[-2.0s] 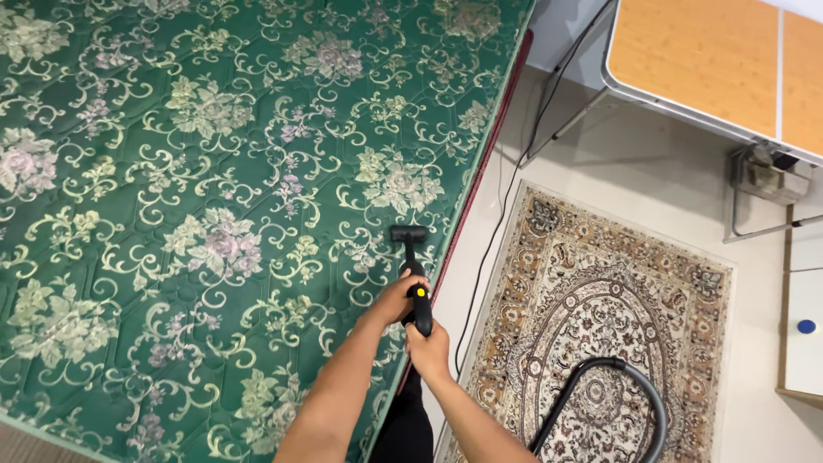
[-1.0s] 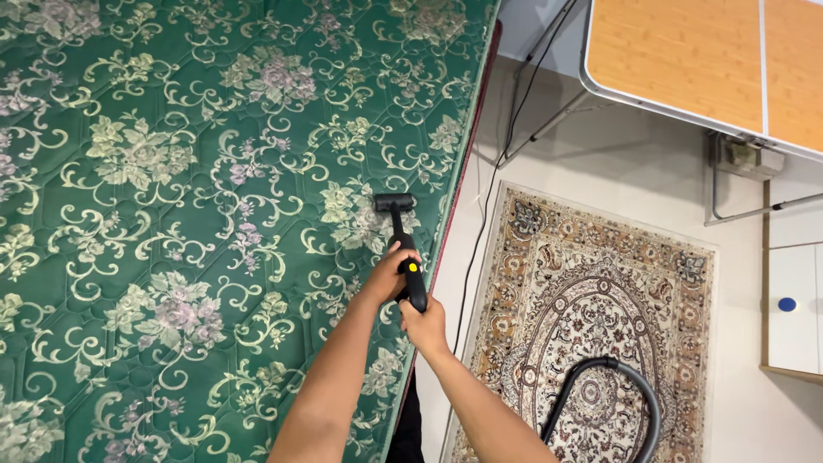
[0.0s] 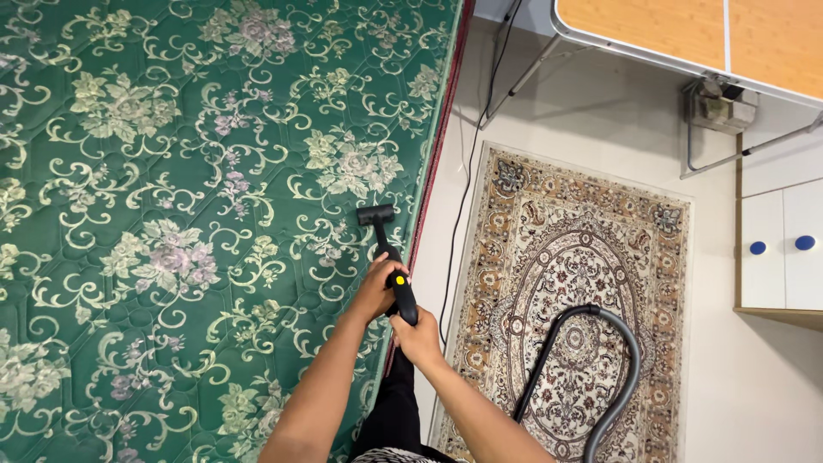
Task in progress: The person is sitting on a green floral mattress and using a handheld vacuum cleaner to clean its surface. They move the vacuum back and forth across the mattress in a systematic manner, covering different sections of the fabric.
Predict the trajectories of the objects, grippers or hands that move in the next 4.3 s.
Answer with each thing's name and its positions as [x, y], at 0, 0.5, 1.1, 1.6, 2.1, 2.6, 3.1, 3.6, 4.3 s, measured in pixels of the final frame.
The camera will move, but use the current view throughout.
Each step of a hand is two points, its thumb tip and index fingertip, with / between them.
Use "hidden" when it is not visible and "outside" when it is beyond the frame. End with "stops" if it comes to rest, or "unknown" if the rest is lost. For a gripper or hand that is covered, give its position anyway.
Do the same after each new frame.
black handheld vacuum cleaner: [393, 270] [389, 239] [392, 230] [400, 264] [400, 283] [402, 261] [406, 233] [402, 249] [407, 277]
left hand: [407, 281]/[404, 273] [398, 254]/[399, 243] [402, 241]/[400, 234] [411, 275]/[409, 270] [413, 294]/[411, 288] [412, 274]/[413, 268] [414, 247]/[415, 241] [412, 262]/[414, 256] [416, 289]/[416, 282]
right hand: [393, 318]/[397, 323] [388, 283]/[391, 290] [391, 274]/[394, 281] [397, 311]/[400, 317] [397, 333]/[400, 339] [398, 307]/[401, 312] [402, 275]/[403, 282] [399, 292]/[401, 300] [401, 325]/[403, 332]

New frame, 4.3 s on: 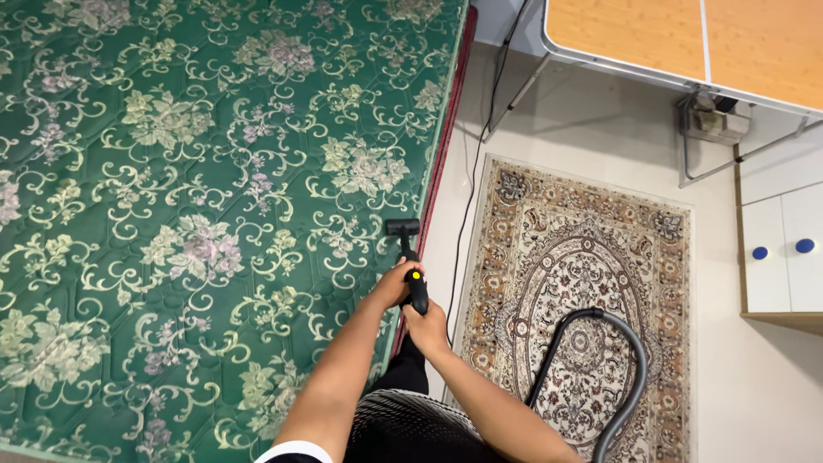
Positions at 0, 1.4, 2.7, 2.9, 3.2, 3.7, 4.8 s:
black handheld vacuum cleaner: [413, 266] [427, 136] [436, 95] [428, 126] [420, 170] [417, 209] [396, 343]
left hand: [421, 279]/[421, 272] [435, 153]/[432, 143] [441, 116]/[439, 107] [435, 145]/[432, 137] [427, 188]/[424, 180] [426, 223]/[423, 215] [407, 351]/[405, 342]
right hand: [407, 308]/[409, 315] [421, 161]/[423, 169] [439, 117]/[442, 123] [432, 149]/[435, 155] [421, 201]/[424, 206] [417, 244]/[420, 250] [400, 392]/[405, 400]

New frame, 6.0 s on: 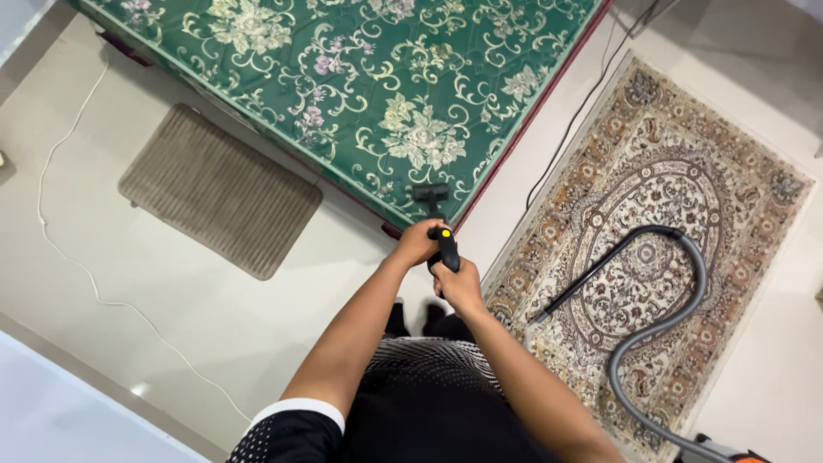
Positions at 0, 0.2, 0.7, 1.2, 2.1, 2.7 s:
black handheld vacuum cleaner: [441, 226] [429, 240] [367, 292] [256, 301] [90, 234] [77, 181]
left hand: [450, 239]/[448, 231] [438, 251]/[435, 244] [380, 290]/[376, 277] [277, 299]/[272, 283] [124, 246]/[119, 226] [92, 199]/[88, 178]
right hand: [436, 266]/[438, 274] [434, 281]/[439, 288] [388, 327]/[393, 327] [276, 335]/[279, 329] [105, 282]/[105, 267] [92, 204]/[98, 197]

